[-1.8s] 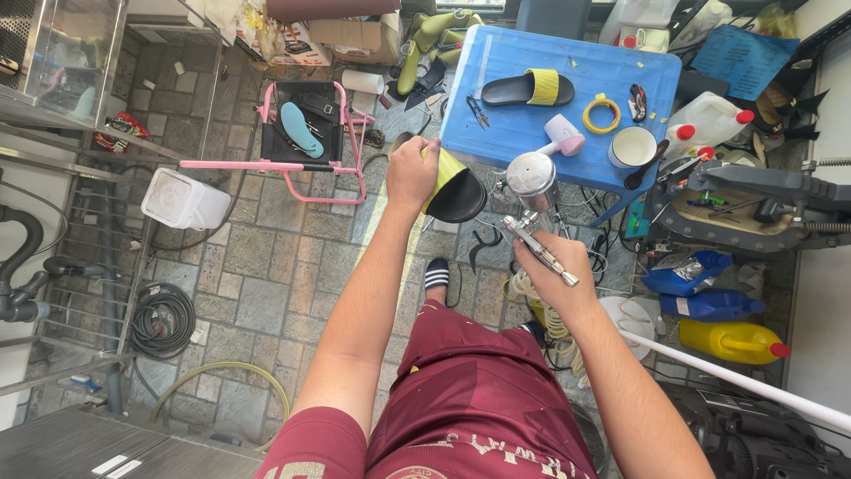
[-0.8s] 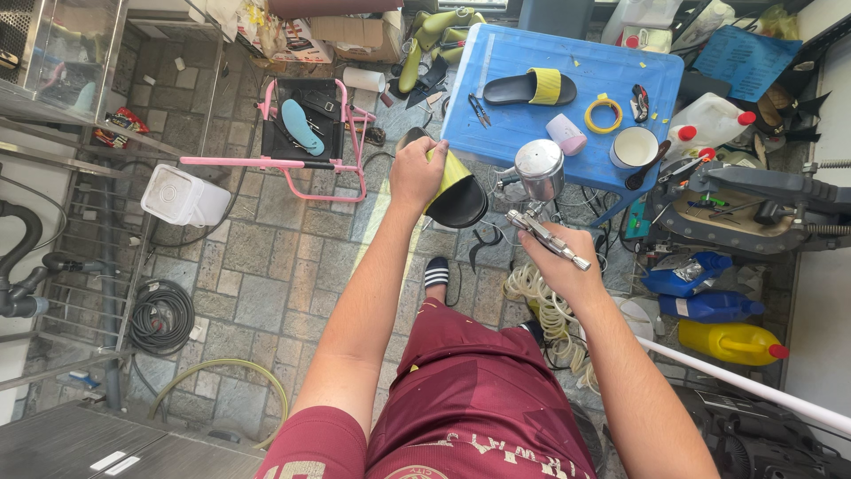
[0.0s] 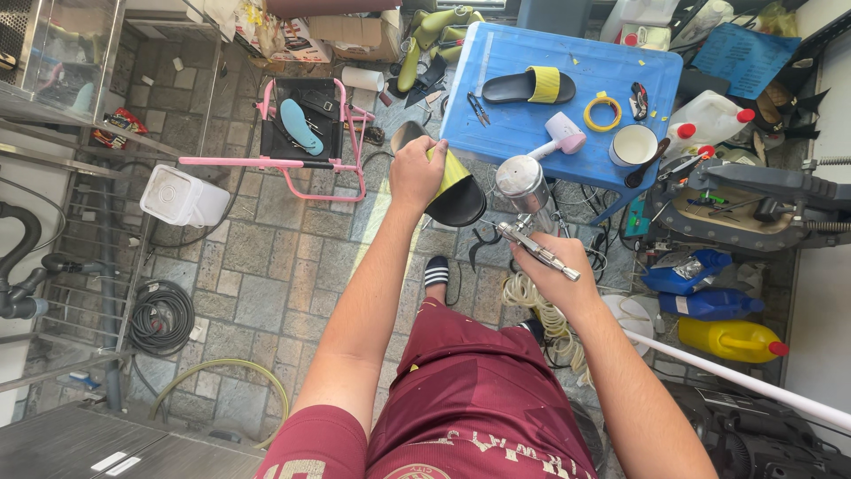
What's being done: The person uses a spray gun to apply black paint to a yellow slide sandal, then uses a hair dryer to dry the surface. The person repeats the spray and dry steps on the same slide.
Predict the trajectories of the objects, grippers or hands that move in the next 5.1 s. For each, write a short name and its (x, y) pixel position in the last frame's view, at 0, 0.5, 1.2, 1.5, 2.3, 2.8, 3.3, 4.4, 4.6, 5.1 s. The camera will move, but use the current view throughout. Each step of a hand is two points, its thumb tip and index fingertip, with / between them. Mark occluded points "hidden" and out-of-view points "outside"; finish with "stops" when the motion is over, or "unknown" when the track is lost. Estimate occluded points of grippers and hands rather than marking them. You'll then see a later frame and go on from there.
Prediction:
black slide sandal with yellow strap: (445, 176) (428, 191) (439, 199) (441, 198) (440, 201) (437, 199) (436, 195) (440, 199) (441, 198) (441, 179)
metal spray gun with paint cup: (523, 224) (550, 216) (544, 209) (533, 211) (528, 220) (542, 207) (520, 224) (539, 211) (542, 210) (536, 215)
left hand: (443, 142)/(436, 153) (438, 191)/(423, 171) (437, 179)/(421, 170) (439, 177)/(420, 170) (435, 177)/(415, 172) (436, 177)/(414, 171) (436, 174)/(416, 170) (448, 186)/(425, 176) (449, 189)/(428, 178) (441, 183)/(424, 170)
right hand: (513, 247)/(527, 260) (535, 236)/(538, 242) (527, 226)/(539, 240) (520, 234)/(526, 242) (512, 240)/(518, 249) (527, 226)/(535, 233) (505, 247)/(510, 254) (529, 231)/(537, 238) (532, 228)/(538, 235) (525, 235)/(532, 237)

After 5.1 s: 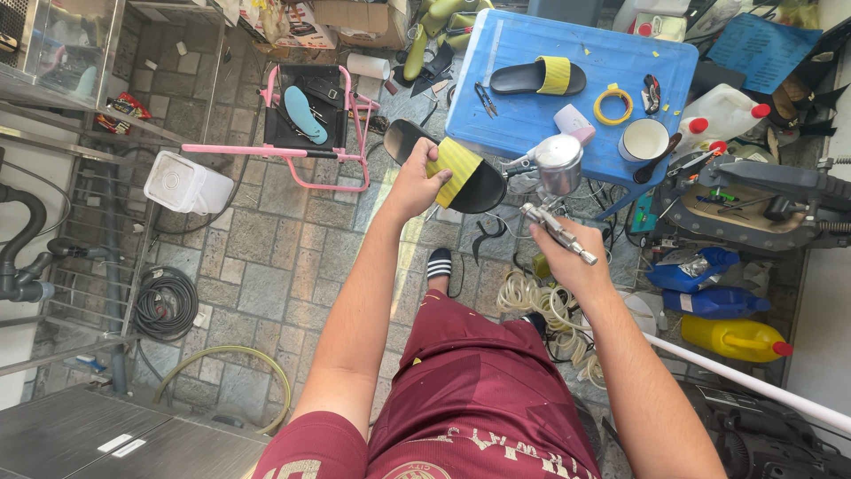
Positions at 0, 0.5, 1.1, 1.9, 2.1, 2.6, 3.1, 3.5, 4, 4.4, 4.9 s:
black slide sandal with yellow strap: (448, 169) (444, 180) (456, 189) (566, 214) (570, 215) (557, 212) (558, 223) (563, 244) (575, 236) (599, 214) (656, 218)
metal spray gun with paint cup: (545, 208) (527, 225) (567, 209) (790, 413) outside outside outside outside outside hidden hidden
left hand: (448, 173)/(431, 160) (442, 153)/(427, 155) (449, 168)/(438, 166) (566, 206)/(565, 195) (578, 208)/(578, 199) (561, 203)/(566, 196) (559, 214)/(567, 206) (564, 234)/(570, 227) (576, 227)/(579, 216) (592, 213)/(601, 192) (638, 227)/(642, 190)
right hand: (534, 227)/(541, 230) (516, 252)/(526, 261) (549, 239)/(547, 227) (736, 401)/(717, 404) (817, 476)/(809, 472) outside outside outside outside outside (703, 308)/(733, 302)

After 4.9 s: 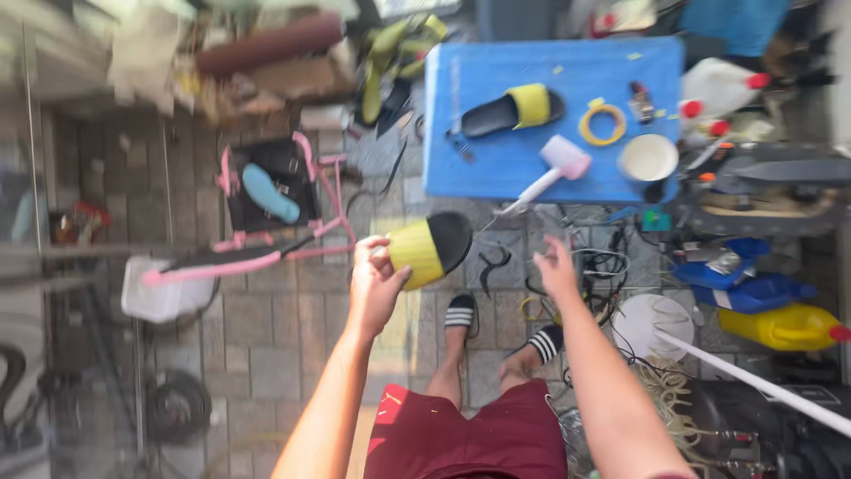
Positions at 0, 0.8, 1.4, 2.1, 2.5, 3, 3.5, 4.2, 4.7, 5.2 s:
black slide sandal with yellow strap: (415, 253) (354, 285) (357, 317) (347, 325) (341, 326) (327, 323) (301, 342) (332, 334) (343, 337) (344, 331)
pink and white hair dryer: (561, 161) (521, 201) (492, 256) (421, 297) (411, 318) (422, 304) (430, 308) (416, 308) (403, 327) (404, 314)
left hand: (409, 270)/(389, 242) (364, 322)/(343, 274) (366, 338)/(353, 302) (327, 312)/(322, 294) (324, 314)/(317, 295) (331, 321)/(321, 301) (330, 342)/(318, 325) (318, 323)/(317, 312) stops
right hand: (534, 256)/(546, 235) (530, 246)/(540, 227) (508, 296)/(497, 293) (424, 329)/(425, 309) (414, 343)/(411, 322) (424, 332)/(427, 310) (430, 334)/(430, 307) (421, 335)/(423, 316) (415, 352)/(409, 324) (417, 345)/(413, 318)

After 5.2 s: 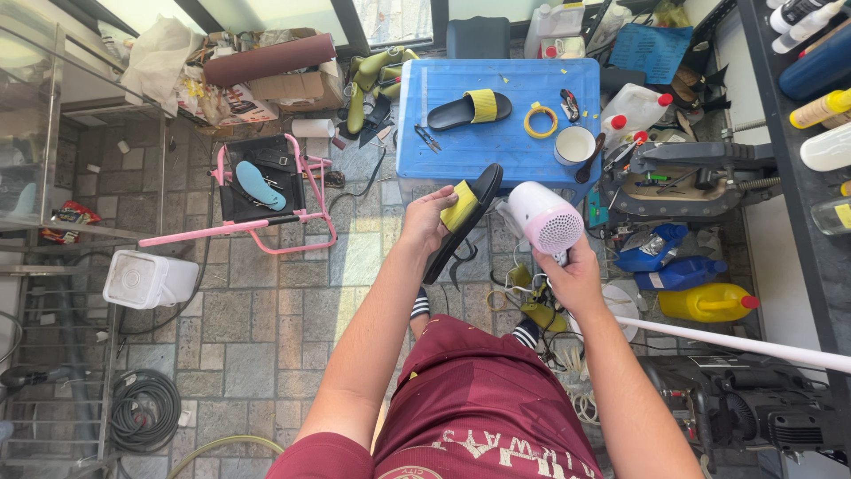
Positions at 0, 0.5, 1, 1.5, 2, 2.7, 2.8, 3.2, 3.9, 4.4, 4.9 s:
pink and white hair dryer: (545, 220) (542, 221) (529, 239) (543, 224) (531, 227) (506, 251) (506, 257) (499, 277) (494, 277) (495, 259) (491, 266)
left hand: (453, 197)/(454, 189) (456, 199)/(457, 191) (456, 198)/(456, 189) (457, 199)/(457, 189) (457, 199)/(459, 190) (448, 195)/(444, 185) stops
right hand: (542, 253)/(552, 227) (544, 251)/(552, 227) (536, 265)/(538, 235) (539, 256)/(549, 230) (536, 257)/(542, 232) (518, 276)/(521, 255) (518, 279)/(517, 253) (510, 294)/(505, 266) (506, 295)/(502, 273) (503, 282)/(505, 262) (503, 290)/(501, 265)

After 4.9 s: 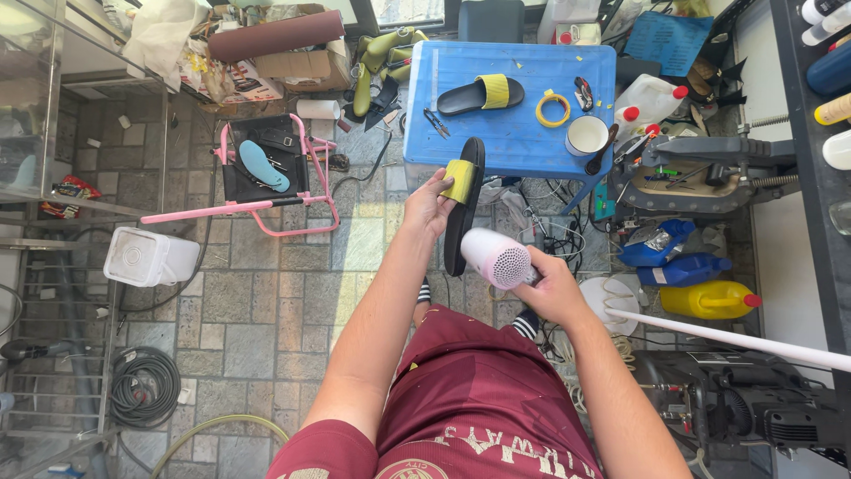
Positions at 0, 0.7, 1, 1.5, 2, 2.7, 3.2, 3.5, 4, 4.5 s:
black slide sandal with yellow strap: (463, 202) (465, 201) (467, 204) (464, 202) (465, 208) (466, 208) (464, 206) (435, 183) (468, 195) (465, 190)
pink and white hair dryer: (497, 258) (500, 262) (516, 244) (538, 224) (543, 221) (553, 219) (560, 222) (571, 230) (561, 225) (545, 227)
left hand: (449, 179)/(446, 170) (451, 180)/(448, 170) (454, 185)/(452, 173) (451, 189)/(453, 179) (468, 196)/(457, 193) (474, 201)/(443, 198) (472, 203)/(438, 184) (460, 205)/(441, 172) (454, 215)/(455, 167) (448, 215)/(450, 169)
right hand: (509, 284)/(507, 258) (516, 288)/(508, 261) (529, 271)/(526, 246) (537, 251)/(543, 234) (541, 247)/(548, 231) (548, 247)/(555, 227) (552, 245)/(557, 235) (555, 251)/(555, 243) (553, 251)/(551, 238) (537, 256)/(535, 238)

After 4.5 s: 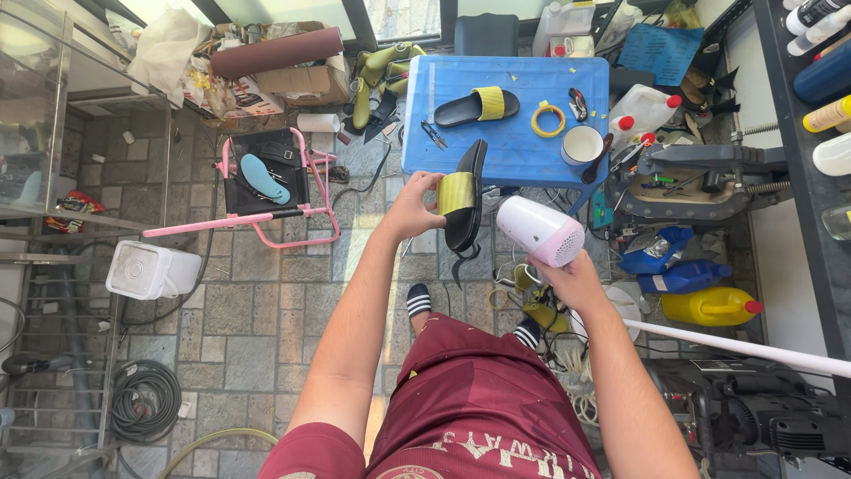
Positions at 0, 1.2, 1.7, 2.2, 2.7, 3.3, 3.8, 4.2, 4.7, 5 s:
pink and white hair dryer: (540, 232) (526, 210) (524, 217) (523, 225) (524, 223) (525, 222) (522, 227) (524, 226) (520, 228) (533, 228)
right hand: (532, 260)/(530, 243) (543, 247)/(554, 220) (544, 252)/(556, 223) (541, 254)/(552, 227) (543, 252)/(551, 228) (541, 255)/(553, 230) (540, 256)/(552, 231) (544, 256)/(553, 232) (541, 257)/(550, 232) (555, 255)/(570, 233)

